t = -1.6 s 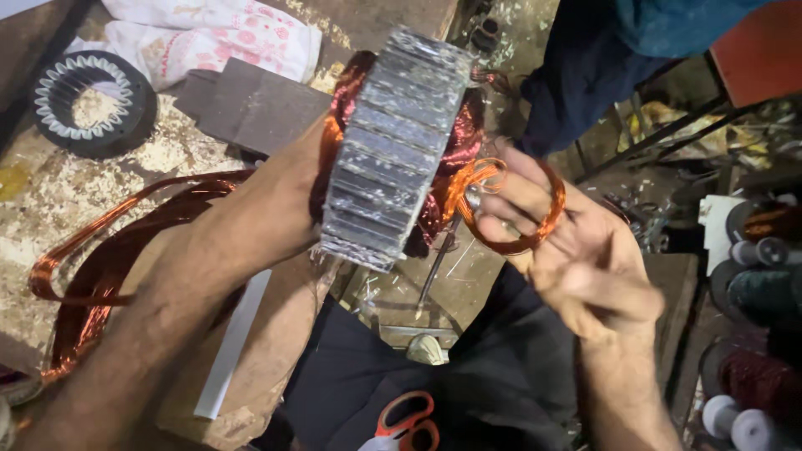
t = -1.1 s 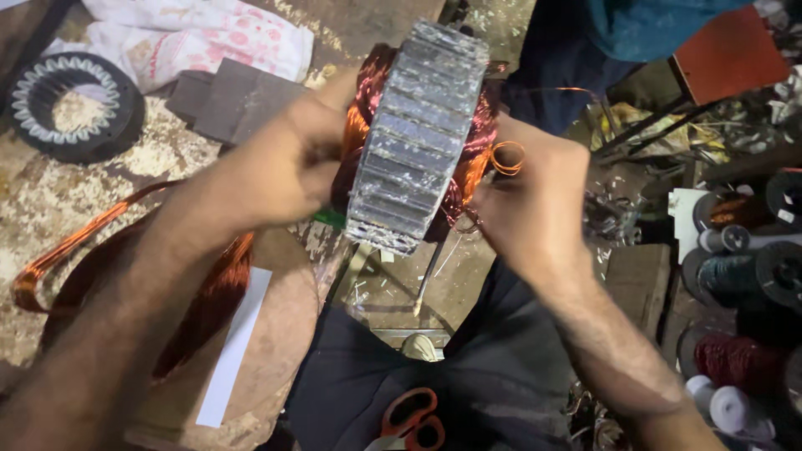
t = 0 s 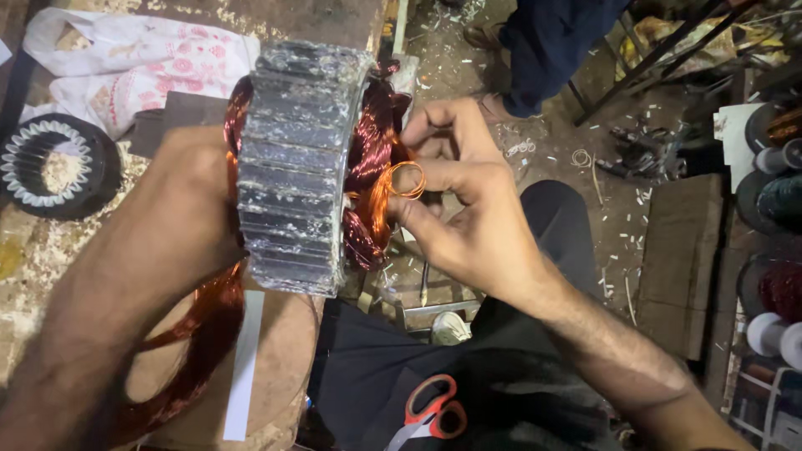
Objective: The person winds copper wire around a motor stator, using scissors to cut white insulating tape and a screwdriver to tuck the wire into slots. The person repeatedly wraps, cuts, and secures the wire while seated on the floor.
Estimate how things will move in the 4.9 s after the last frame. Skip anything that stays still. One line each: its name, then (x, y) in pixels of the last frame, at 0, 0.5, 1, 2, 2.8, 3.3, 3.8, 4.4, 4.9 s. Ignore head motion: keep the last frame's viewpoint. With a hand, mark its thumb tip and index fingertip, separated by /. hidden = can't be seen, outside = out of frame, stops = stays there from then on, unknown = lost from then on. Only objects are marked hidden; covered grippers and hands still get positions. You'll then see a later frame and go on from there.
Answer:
grey motor stator with copper windings: (303, 169) (315, 162) (298, 167) (317, 160) (309, 160) (358, 144) stops
red-handled scissors: (426, 416) (426, 416) (426, 416) (426, 416) (426, 416) (426, 416) (420, 404) (382, 393) (375, 382)
long white insulating strip: (244, 366) (244, 366) (244, 366) (244, 366) (244, 366) (244, 366) (265, 356) (304, 322) (304, 314)
left hand: (281, 191)/(289, 191) (303, 181)/(315, 176) (188, 193)/(221, 161) (314, 220)/(315, 210) (272, 202)/(294, 194) (197, 396)/(168, 392) (236, 428)/(208, 435) (259, 416)/(249, 401) (253, 419)/(238, 404)
right hand: (392, 204)/(396, 189) (406, 212)/(405, 185) (395, 215)/(401, 193) (405, 216)/(394, 184) (418, 206)/(405, 193) (450, 337)/(438, 337) (444, 392)/(424, 389) (411, 448)/(394, 420) (394, 428)/(390, 406)

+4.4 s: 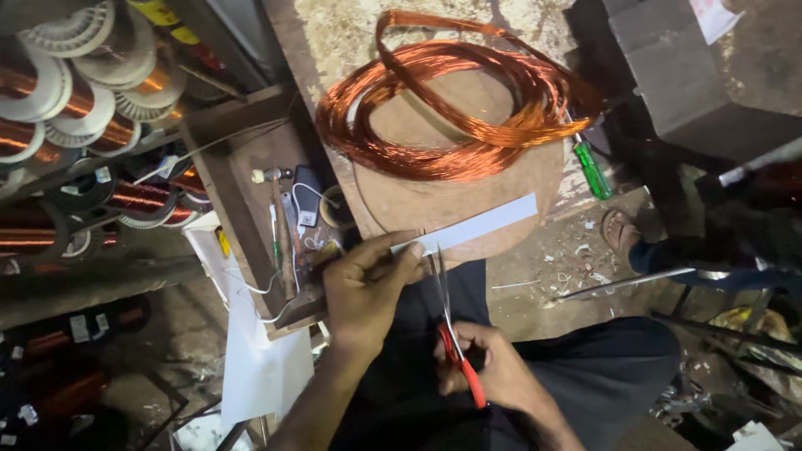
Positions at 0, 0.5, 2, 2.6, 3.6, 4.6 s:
grey motor stator with copper windings: (767, 219) (767, 219) (767, 219) (767, 219) (767, 219) (783, 205)
red-handled scissors: (451, 332) (450, 319) (507, 391) stops
small white insulation piece: hidden hidden (560, 341) (572, 360) outside hidden
left hand: (416, 252)/(411, 234) (410, 250)/(407, 227) (551, 341)/(559, 331) (560, 349)/(578, 345) (655, 178)/(670, 161) (801, 176)/outside
right hand: (442, 389)/(443, 358) (438, 363)/(445, 345) (527, 388)/(536, 354) (564, 374)/(570, 354) (798, 354)/outside (794, 287)/outside

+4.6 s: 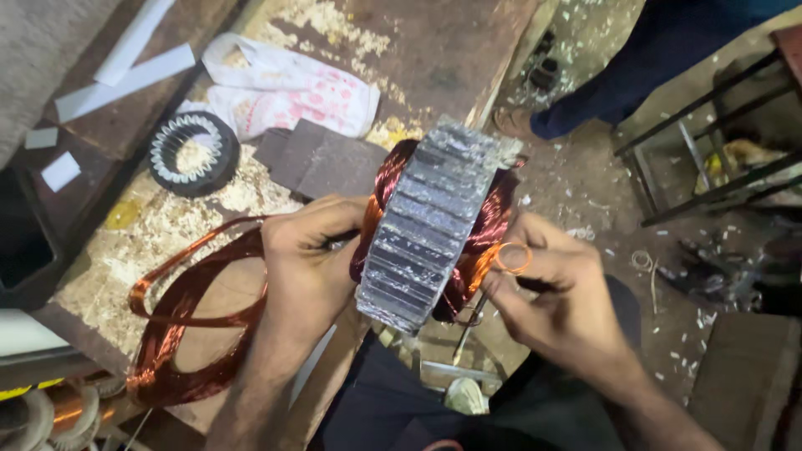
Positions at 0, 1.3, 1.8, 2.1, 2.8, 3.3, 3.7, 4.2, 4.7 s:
grey motor stator with copper windings: (432, 225) (438, 224) (451, 220) (431, 223) (418, 226) (416, 225) (414, 226) (406, 223) (407, 222)
left hand: (385, 228)/(385, 213) (395, 234)/(418, 214) (413, 224)/(440, 196) (410, 231)/(422, 204) (417, 222)/(438, 191) (430, 225)/(445, 130) (416, 235)/(413, 157) (406, 247)/(413, 197) (416, 206)/(422, 110)
right hand: (488, 279)/(490, 270) (591, 245)/(597, 220) (524, 249)/(513, 215) (498, 256)/(491, 221) (484, 263)/(491, 226) (489, 257)/(495, 215) (506, 240)/(500, 206) (488, 244)/(487, 214) (494, 252)/(498, 218)

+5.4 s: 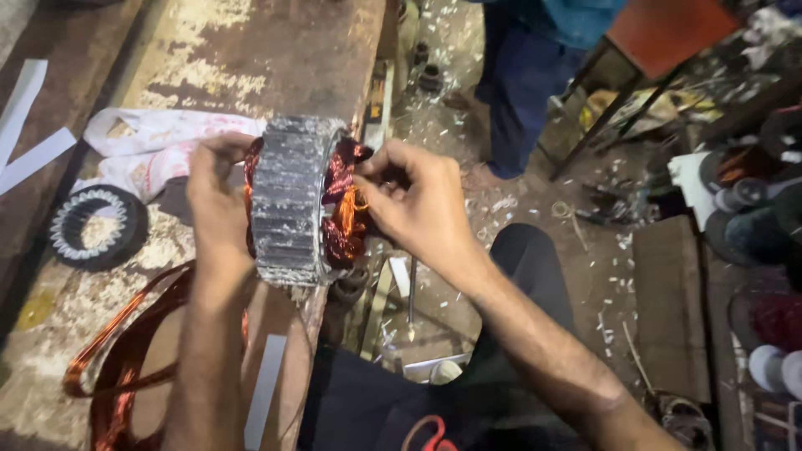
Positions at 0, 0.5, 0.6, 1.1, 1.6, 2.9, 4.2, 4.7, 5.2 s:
grey motor stator with copper windings: (298, 200) (295, 202) (297, 203) (312, 186) stops
red-handled scissors: (430, 437) (430, 437) (430, 437) (430, 437) (430, 437) (396, 409) (393, 398) (411, 380) outside
small white insulation piece: hidden hidden hidden hidden hidden hidden (231, 450) (329, 347) (323, 371)
left hand: (281, 172)/(268, 142) (303, 182)/(303, 153) (301, 178)/(302, 152) (303, 164)/(298, 136) (239, 256)/(207, 235) (255, 438)/(248, 425) outside/(213, 427) (325, 364)/(308, 335) (323, 376)/(313, 345)
right hand: (362, 178)/(371, 171) (367, 182)/(379, 137) (366, 180)/(365, 134) (371, 181)/(364, 129) (437, 193)/(438, 164) outside outside/(394, 436) outside/(397, 409) outside/(430, 449)

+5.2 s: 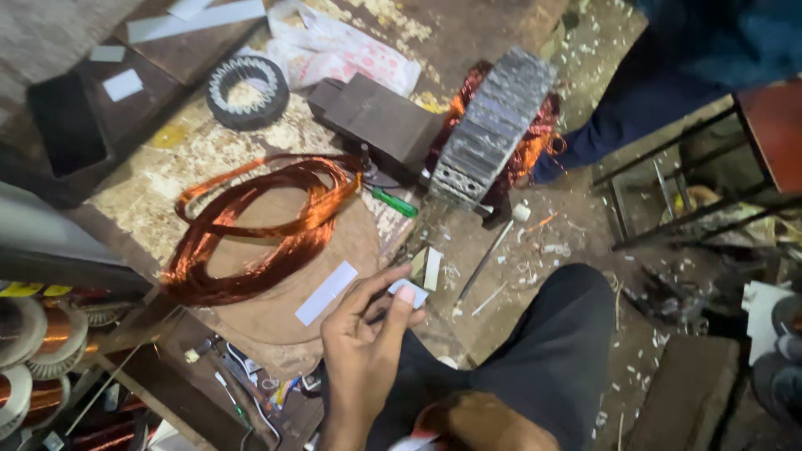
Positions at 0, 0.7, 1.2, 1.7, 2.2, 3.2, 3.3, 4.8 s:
grey motor stator with copper windings: (495, 128) (495, 128) (495, 128) (495, 128) (460, 133) (455, 126) (453, 125) (496, 140)
small white insulation piece: (407, 293) (454, 312) (449, 316) (475, 285) (526, 149) (511, 127) (508, 126) hidden
left hand: (408, 297)/(406, 268) (440, 320)/(441, 294) (430, 316)/(435, 302) (409, 265)/(418, 261) (421, 99)/(441, 87) (421, 103)/(442, 97) (428, 107)/(445, 103) (422, 135)/(437, 114)
right hand: (436, 422)/(435, 418) (469, 326)/(462, 299) (466, 332)/(465, 307) (506, 293)/(500, 276) (526, 172)/(537, 153) (521, 144)/(532, 141) (515, 141)/(529, 143) (463, 233)/(444, 257)

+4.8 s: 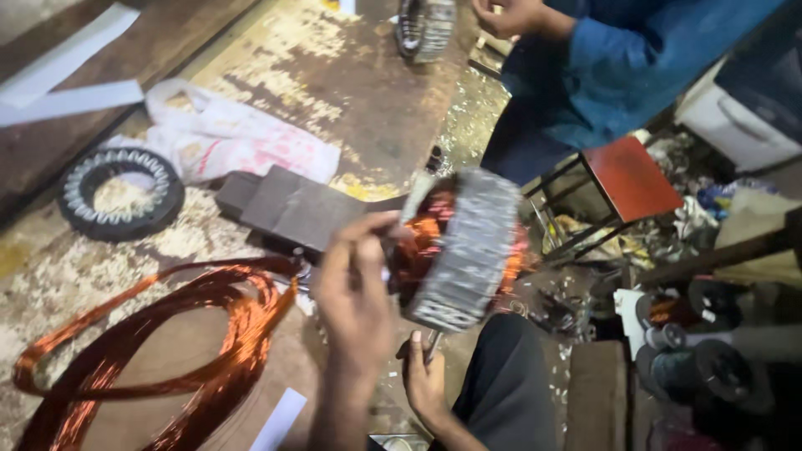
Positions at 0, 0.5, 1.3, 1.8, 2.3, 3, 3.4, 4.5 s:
grey motor stator with copper windings: (464, 251) (447, 247) (458, 185) (484, 271) (506, 278) (492, 284) (506, 256) (503, 271)
metal vise handle: (432, 345) (467, 325) (545, 281) (544, 260) (509, 276) (480, 286) (460, 308) (460, 352)
left hand: (384, 250)/(391, 221) (470, 334)/(448, 260) (414, 121)/(428, 125) (433, 235)/(409, 292) (462, 247)/(433, 299) (433, 237)/(411, 280) (475, 192)/(452, 221) (550, 216)/(485, 208)
right hand: (410, 316)/(393, 344) (443, 288)/(432, 283) (522, 281)/(523, 260) (488, 259)/(503, 251) (436, 291)/(476, 267) (481, 214)/(475, 225) (442, 271)/(424, 269) (455, 321)/(431, 361)

